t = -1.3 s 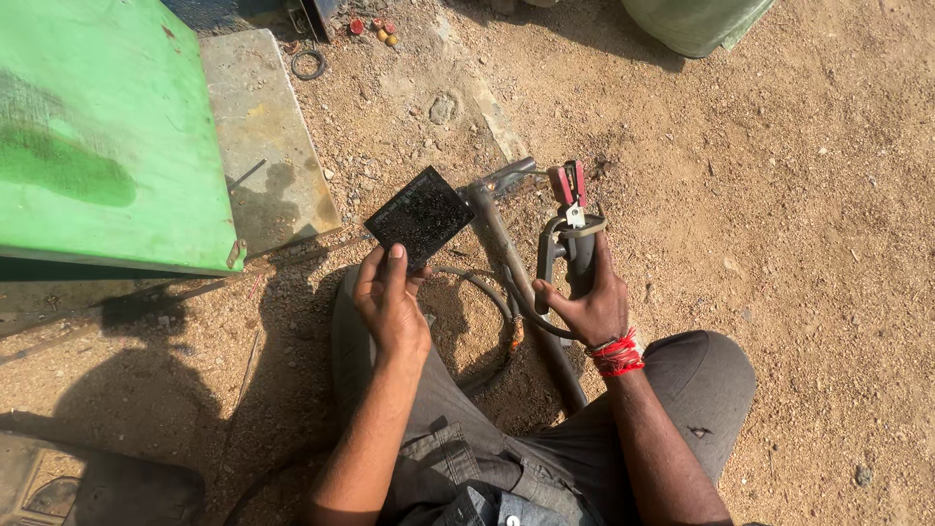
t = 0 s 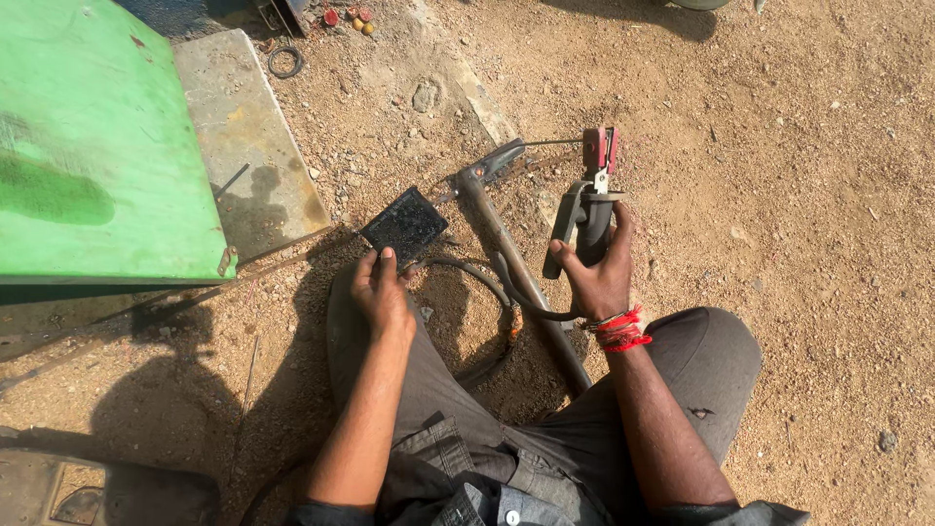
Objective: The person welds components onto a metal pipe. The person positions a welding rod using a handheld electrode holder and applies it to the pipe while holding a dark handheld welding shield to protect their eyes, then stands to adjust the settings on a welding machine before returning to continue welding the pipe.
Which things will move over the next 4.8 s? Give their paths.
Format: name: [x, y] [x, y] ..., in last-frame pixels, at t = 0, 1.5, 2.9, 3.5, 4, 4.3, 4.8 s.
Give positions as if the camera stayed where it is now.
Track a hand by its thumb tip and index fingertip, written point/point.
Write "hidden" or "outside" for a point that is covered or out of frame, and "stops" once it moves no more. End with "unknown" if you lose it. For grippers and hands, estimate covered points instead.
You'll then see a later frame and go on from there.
dark rectangular welding shield glass: [405, 228] [412, 207] [399, 215] [504, 259] [406, 217] [405, 215] [432, 222]
red-jawed electrode holder with welding rod: [595, 205] [582, 213] [583, 212] [582, 212] [581, 208] [574, 211] [573, 212]
left hand: [389, 252]/[384, 248] [397, 253]/[394, 249] [373, 256]/[374, 251] [461, 273]/[467, 259] [383, 260]/[379, 253] [380, 258]/[376, 250] [401, 258]/[402, 250]
right hand: [554, 244]/[618, 200] [543, 257]/[606, 209] [544, 257]/[604, 207] [539, 256]/[602, 206] stops

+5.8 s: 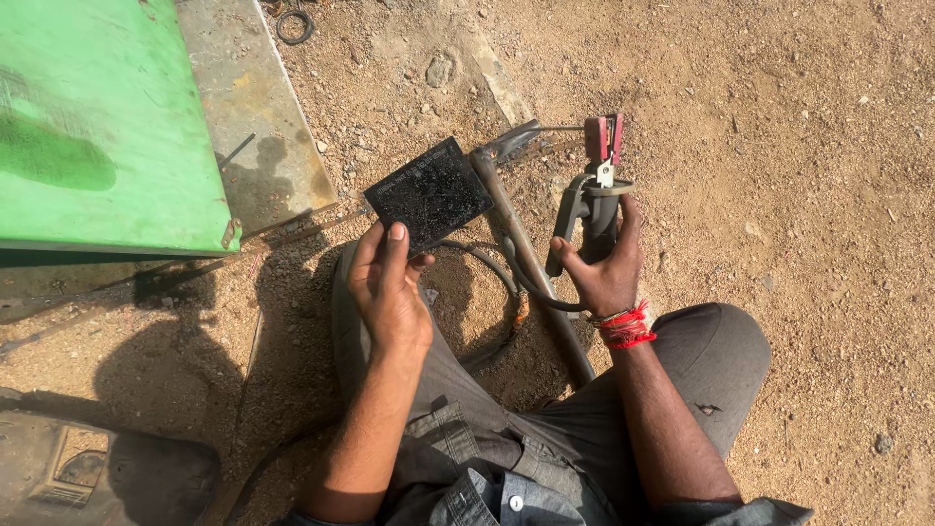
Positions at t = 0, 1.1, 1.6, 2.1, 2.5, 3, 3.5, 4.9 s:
dark rectangular welding shield glass: [428, 194] [505, 235] [424, 196] [428, 196] [476, 214] [449, 203] [425, 195] [428, 197]
left hand: [397, 233]/[393, 223] [464, 249]/[468, 236] [393, 233]/[393, 226] [394, 233]/[392, 224] [436, 239]/[440, 227] [414, 237]/[412, 226] [395, 235]/[392, 228] [395, 236]/[393, 225]

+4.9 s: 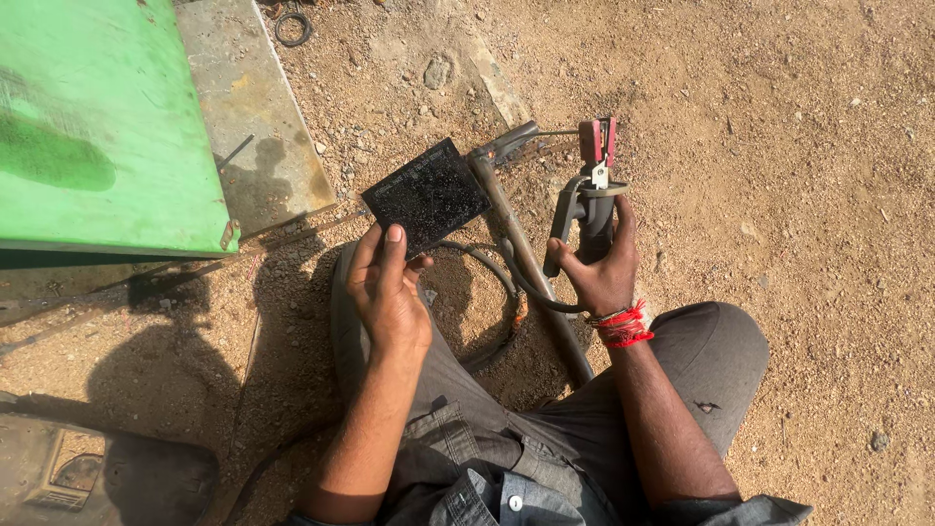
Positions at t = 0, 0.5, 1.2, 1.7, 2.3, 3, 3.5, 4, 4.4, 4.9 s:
dark rectangular welding shield glass: [427, 196] [432, 197] [498, 228] [454, 209] [416, 196] [475, 219] [482, 225] [417, 198] [467, 217] [464, 217]
red-jawed electrode holder with welding rod: [596, 197] [592, 198] [615, 202] [538, 223] [620, 206] [589, 204] [601, 201] [588, 205] [586, 204] [599, 203]
left hand: [394, 235]/[391, 224] [402, 234]/[398, 222] [457, 246]/[462, 236] [414, 241]/[417, 230] [388, 239]/[383, 227] [432, 249]/[434, 233] [439, 250]/[441, 234] [385, 241]/[382, 228] [428, 246]/[428, 231] [424, 247]/[425, 235]
right hand: [554, 242]/[617, 193] [550, 242]/[615, 193] [583, 227]/[632, 207] [526, 270]/[584, 201] [584, 240]/[638, 200] [550, 247]/[614, 196] [562, 245]/[627, 194] [552, 246]/[614, 196] [548, 247]/[612, 199] [557, 248]/[620, 198]

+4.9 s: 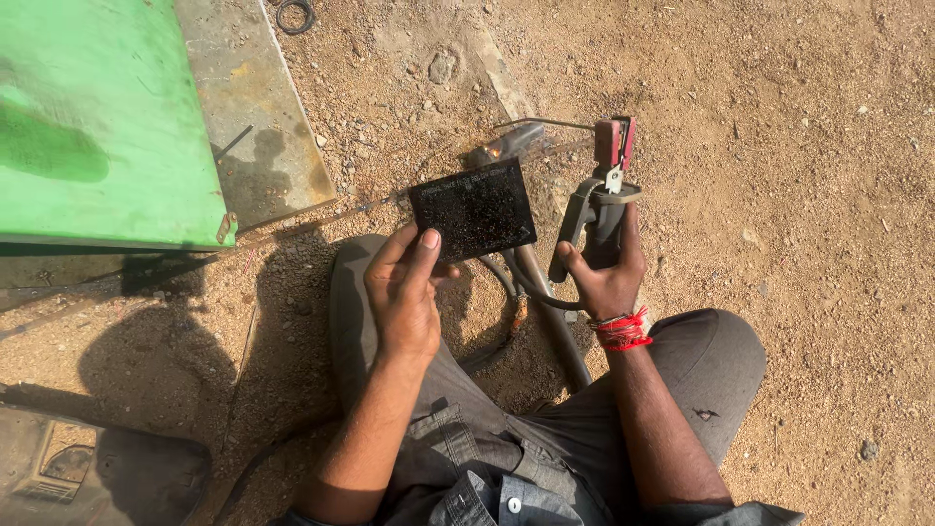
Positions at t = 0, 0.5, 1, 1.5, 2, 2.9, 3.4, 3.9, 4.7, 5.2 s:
dark rectangular welding shield glass: [472, 210] [435, 194] [501, 228] [452, 201] [450, 198] [412, 184] [426, 186] [527, 233] [482, 195] [437, 178]
left hand: [431, 240]/[431, 228] [397, 233]/[397, 220] [456, 248]/[461, 232] [416, 235]/[414, 219] [414, 231]/[413, 220] [382, 226]/[380, 213] [394, 226]/[393, 211] [479, 250]/[483, 233] [441, 223]/[442, 205] [397, 212]/[397, 198]

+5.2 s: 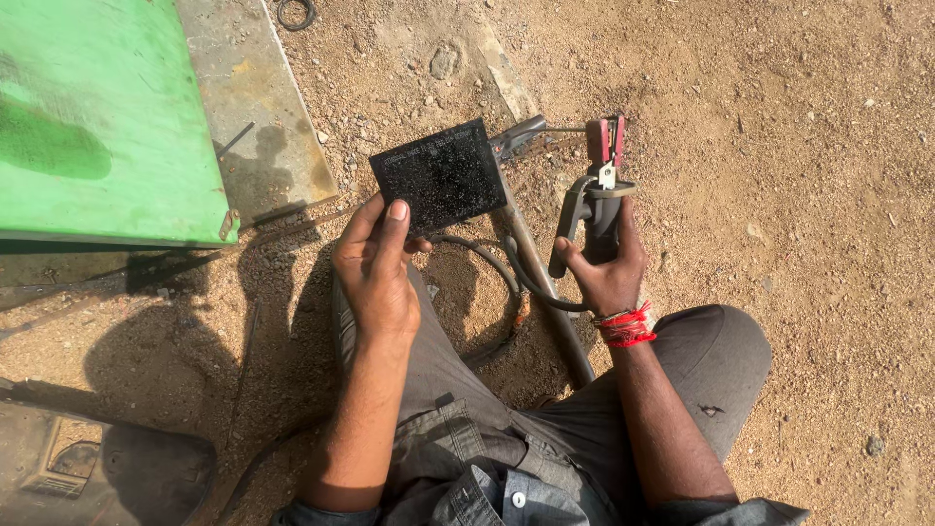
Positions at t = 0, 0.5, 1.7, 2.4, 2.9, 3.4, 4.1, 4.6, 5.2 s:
dark rectangular welding shield glass: [438, 177] [440, 177] [428, 178] [407, 176] [424, 179] [497, 192] [490, 189] [504, 204] [430, 172]
left hand: [398, 210]/[398, 197] [398, 212]/[399, 199] [392, 218]/[391, 203] [372, 216]/[366, 205] [389, 216]/[388, 207] [453, 213]/[456, 201] [452, 210]/[453, 197] [462, 219]/[466, 204] [398, 207]/[397, 196]

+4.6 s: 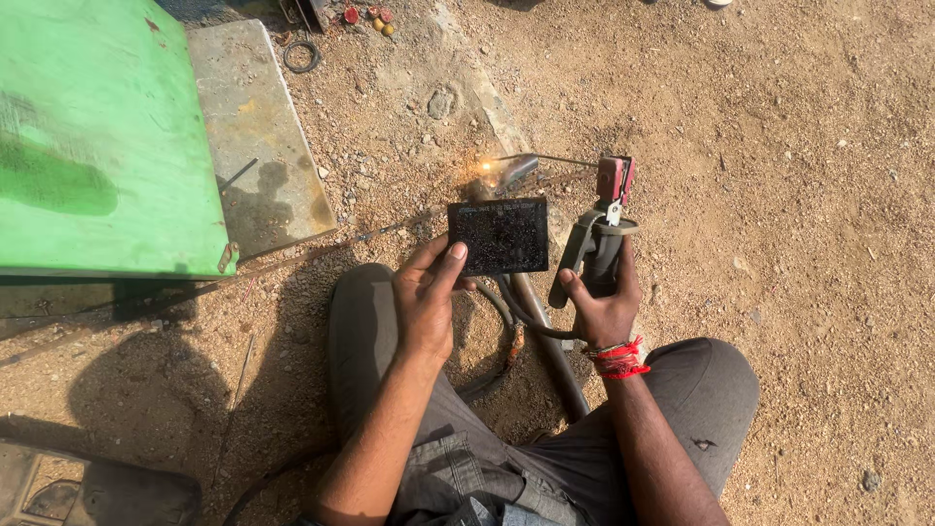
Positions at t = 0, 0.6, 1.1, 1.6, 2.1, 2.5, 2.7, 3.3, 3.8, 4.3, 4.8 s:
dark rectangular welding shield glass: [498, 237] [428, 207] [484, 230] [477, 226] [434, 214] [438, 215] [439, 214] [509, 248] [434, 220] stops
left hand: [458, 252]/[462, 237] [396, 240]/[395, 228] [447, 250]/[449, 239] [439, 250]/[439, 236] [404, 247]/[402, 239] [408, 247]/[406, 237] [407, 246]/[406, 237] [469, 264]/[470, 246] [408, 252]/[402, 244] stops

